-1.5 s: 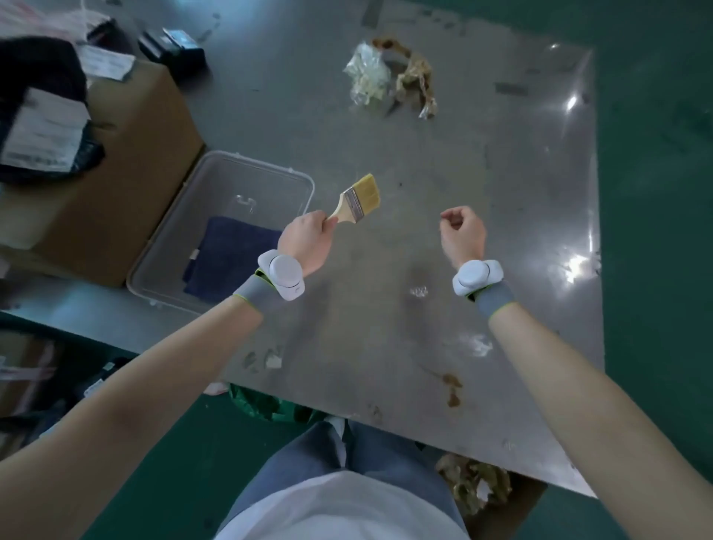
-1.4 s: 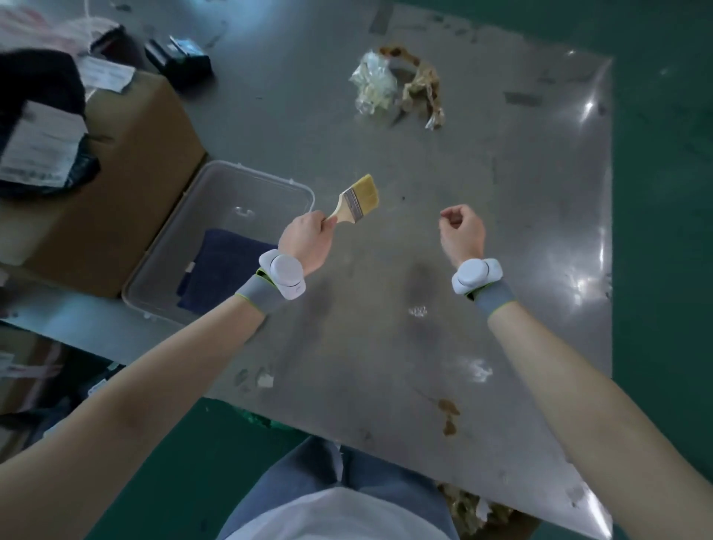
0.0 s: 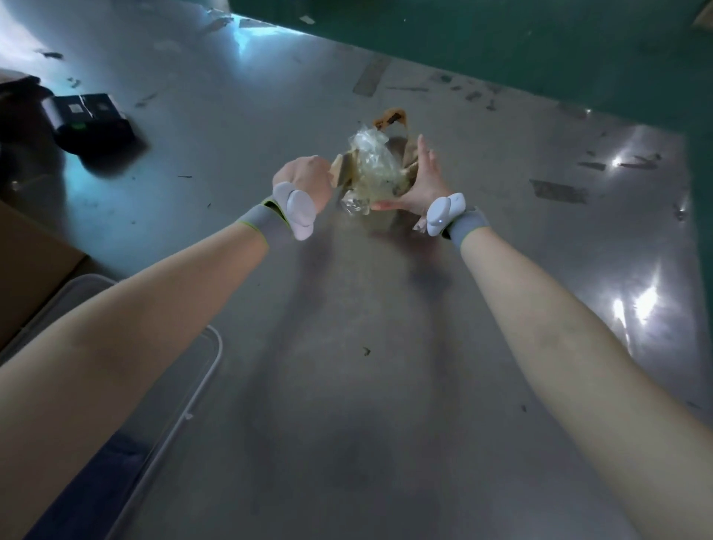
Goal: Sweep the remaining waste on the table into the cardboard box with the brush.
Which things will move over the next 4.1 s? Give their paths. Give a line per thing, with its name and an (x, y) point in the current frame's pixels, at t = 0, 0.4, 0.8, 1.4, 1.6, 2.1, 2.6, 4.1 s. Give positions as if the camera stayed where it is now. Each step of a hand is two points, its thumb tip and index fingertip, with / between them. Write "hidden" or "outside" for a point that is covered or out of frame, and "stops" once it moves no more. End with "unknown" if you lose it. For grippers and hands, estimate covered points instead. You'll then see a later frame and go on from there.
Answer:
wooden paintbrush with yellow bristles: (342, 170) (369, 189) (363, 212) (358, 322) (346, 404) outside outside outside
crumpled wad of clear plastic and brown tape: (379, 167) (390, 183) (381, 196) (421, 308) (431, 394) outside outside outside
left hand: (313, 175)/(321, 187) (343, 189)/(349, 195) (333, 216)/(347, 222) (311, 330)/(333, 327) (292, 415)/(323, 406) outside outside outside
right hand: (371, 205)/(423, 139) (365, 223)/(398, 162) (374, 223)/(386, 196) (399, 328)/(414, 286) (405, 409)/(430, 365) outside outside outside

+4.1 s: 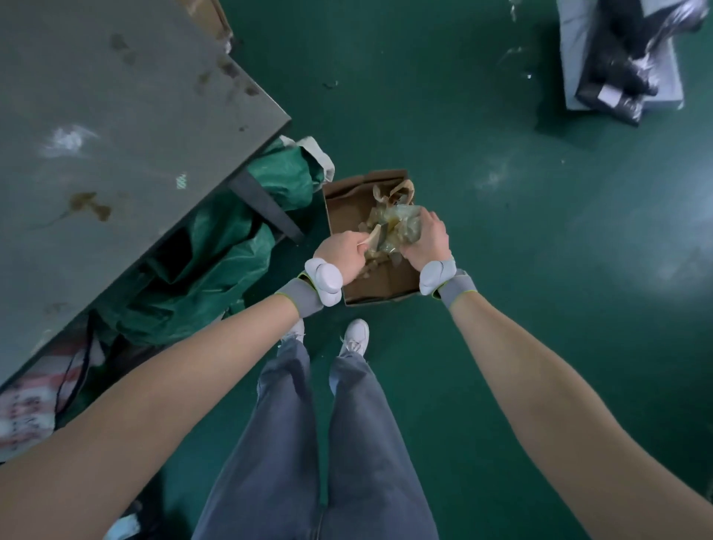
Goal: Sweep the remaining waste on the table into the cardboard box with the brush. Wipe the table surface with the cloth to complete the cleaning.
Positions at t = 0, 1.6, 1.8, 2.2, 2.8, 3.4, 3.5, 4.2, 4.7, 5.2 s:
wooden paintbrush with yellow bristles: (374, 236) (379, 242) (381, 241) (372, 241) (350, 244) (289, 272) (270, 274) outside outside outside
crumpled wad of clear plastic and brown tape: (398, 223) (393, 254) (394, 250) (385, 252) (360, 267) (360, 267) (360, 267) hidden hidden hidden
left hand: (360, 243)/(367, 249) (362, 246)/(366, 242) (363, 246)/(367, 248) (356, 247)/(358, 253) (335, 256)/(336, 265) (288, 289)/(275, 311) (274, 289)/(260, 315) (42, 389)/(37, 432) outside outside
right hand: (395, 244)/(408, 225) (393, 238)/(384, 246) (397, 234)/(391, 243) (389, 237)/(386, 245) (394, 251)/(389, 255) (375, 278)/(371, 281) (369, 279)/(362, 282) (166, 262)/(152, 284) outside outside

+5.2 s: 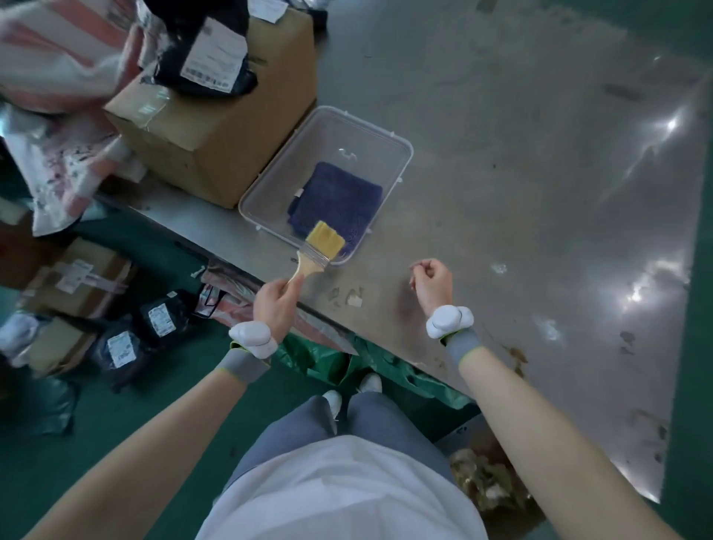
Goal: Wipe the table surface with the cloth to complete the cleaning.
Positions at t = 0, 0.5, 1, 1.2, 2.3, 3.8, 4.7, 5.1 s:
wooden paintbrush with yellow bristles: (315, 252) (284, 212) (268, 206) (271, 199) (303, 176) (297, 177) stops
dark blue cloth: (338, 205) (338, 205) (321, 208) (322, 206) (428, 223) (531, 261) (583, 319) (541, 319)
left hand: (298, 273)/(289, 300) (275, 229)/(280, 253) (254, 218)/(263, 240) (257, 211)/(265, 231) (299, 205)/(284, 196) (457, 289)/(457, 254) (467, 300)/(470, 267) (422, 301)/(429, 263)
right hand: (416, 270)/(411, 268) (356, 202)/(365, 170) (346, 210)/(354, 199) (348, 199)/(355, 199) (433, 239)/(473, 210) (523, 274)/(533, 255) (570, 314)/(581, 309) (516, 309)/(537, 312)

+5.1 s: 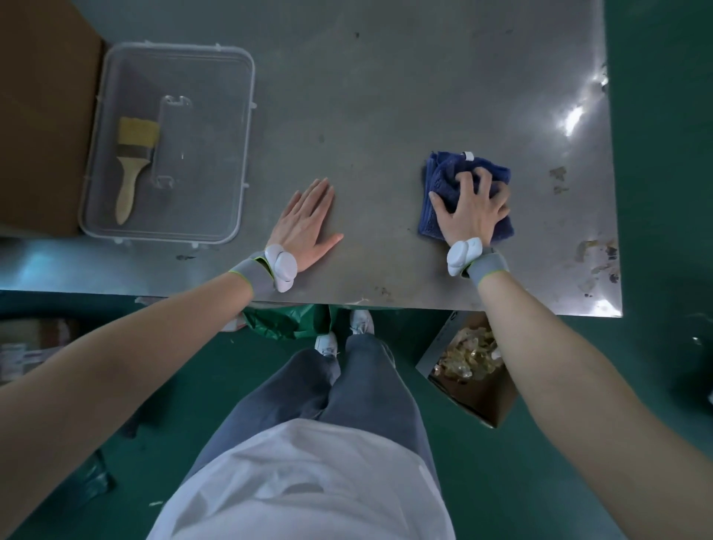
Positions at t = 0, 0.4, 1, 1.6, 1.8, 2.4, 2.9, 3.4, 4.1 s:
dark blue cloth: (462, 195) (387, 224) (408, 216) (519, 240) (542, 269) (573, 328) (550, 321) (364, 252) (177, 185)
left hand: (338, 233)/(327, 189) (306, 236)/(307, 202) (331, 248)/(330, 212) (391, 270)/(390, 235) (407, 277)/(408, 243) (412, 282)/(415, 250) (401, 273)/(398, 243) (249, 275)/(248, 243) (108, 237)/(102, 207)
right hand: (436, 196)/(460, 188) (365, 224)/(381, 217) (390, 217)/(401, 206) (504, 240)/(518, 226) (529, 264)/(546, 252) (567, 326)/(586, 322) (543, 304)/(560, 315) (354, 244)/(376, 246) (156, 174)/(186, 162)

